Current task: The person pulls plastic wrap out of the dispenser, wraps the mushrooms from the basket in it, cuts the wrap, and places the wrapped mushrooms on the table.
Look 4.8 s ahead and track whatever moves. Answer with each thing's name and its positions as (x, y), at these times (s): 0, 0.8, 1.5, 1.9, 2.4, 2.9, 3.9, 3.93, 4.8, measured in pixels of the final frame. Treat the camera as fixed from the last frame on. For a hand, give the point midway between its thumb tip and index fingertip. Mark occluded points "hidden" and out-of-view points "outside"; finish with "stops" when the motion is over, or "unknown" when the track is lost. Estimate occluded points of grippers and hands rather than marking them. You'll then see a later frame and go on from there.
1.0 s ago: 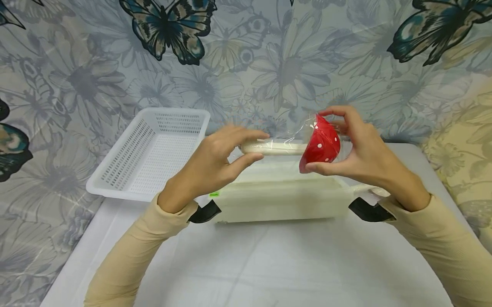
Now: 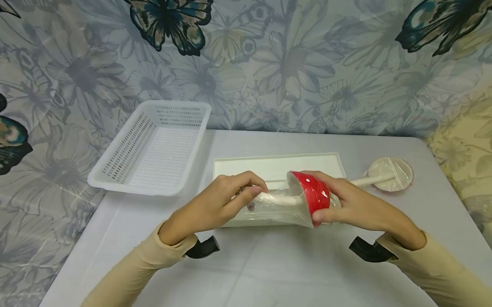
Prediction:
red-capped toy mushroom with white stem: (300, 200) (295, 247) (281, 262) (281, 260) (282, 258) (307, 287) stops
sheet of clear plastic wrap: (278, 209) (275, 232) (274, 241) (276, 242) (278, 242) (279, 241) (286, 243) (286, 243) (291, 251)
left hand: (269, 193) (271, 259) (266, 282) (265, 281) (266, 273) (241, 243) (232, 238) (231, 238) (228, 214)
right hand: (309, 194) (305, 249) (296, 262) (294, 262) (300, 255) (334, 226) (351, 224) (350, 224) (342, 216)

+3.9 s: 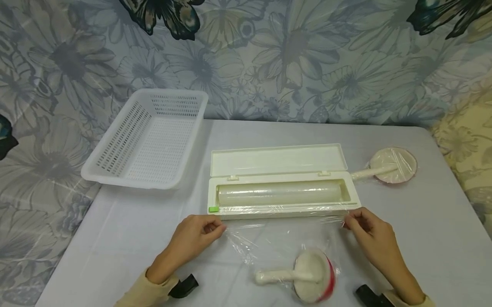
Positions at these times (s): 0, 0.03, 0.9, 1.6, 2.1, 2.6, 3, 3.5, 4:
sheet of clear plastic wrap: (286, 242) (286, 242) (291, 252) (266, 263) stops
green slide cutter: (214, 209) (214, 209) (214, 209) (214, 209) (214, 209) (211, 209) (215, 208) (243, 208) (298, 205)
left hand: (230, 233) (230, 233) (227, 209) (230, 215) stops
right hand: (352, 218) (352, 218) (344, 211) (263, 203) (229, 213) (219, 213) (222, 210) (250, 210) (305, 208)

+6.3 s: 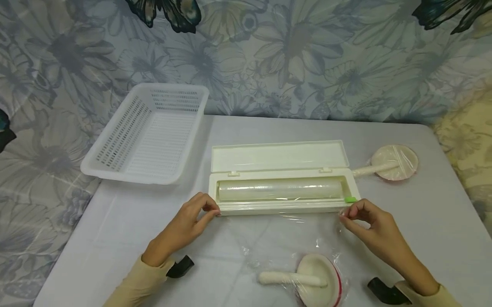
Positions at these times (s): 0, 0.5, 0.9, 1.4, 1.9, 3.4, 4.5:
red-capped toy mushroom with white stem: (309, 280) (309, 280) (309, 280) (310, 276) (306, 272) (293, 235) (293, 240)
sheet of clear plastic wrap: (292, 246) (289, 245) (294, 251) (297, 269) (293, 272) (288, 240) (291, 242)
left hand: (225, 215) (225, 220) (231, 215) (242, 236) (263, 284) (276, 241) (274, 243)
right hand: (354, 222) (346, 224) (344, 252) (347, 278) (349, 296) (324, 257) (315, 243)

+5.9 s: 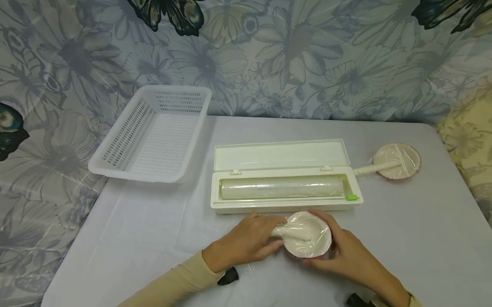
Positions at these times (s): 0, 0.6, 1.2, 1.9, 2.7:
left hand: (291, 235) (285, 234) (282, 241) (272, 240) (266, 234)
right hand: (313, 237) (317, 238) (320, 238) (323, 246) (329, 247)

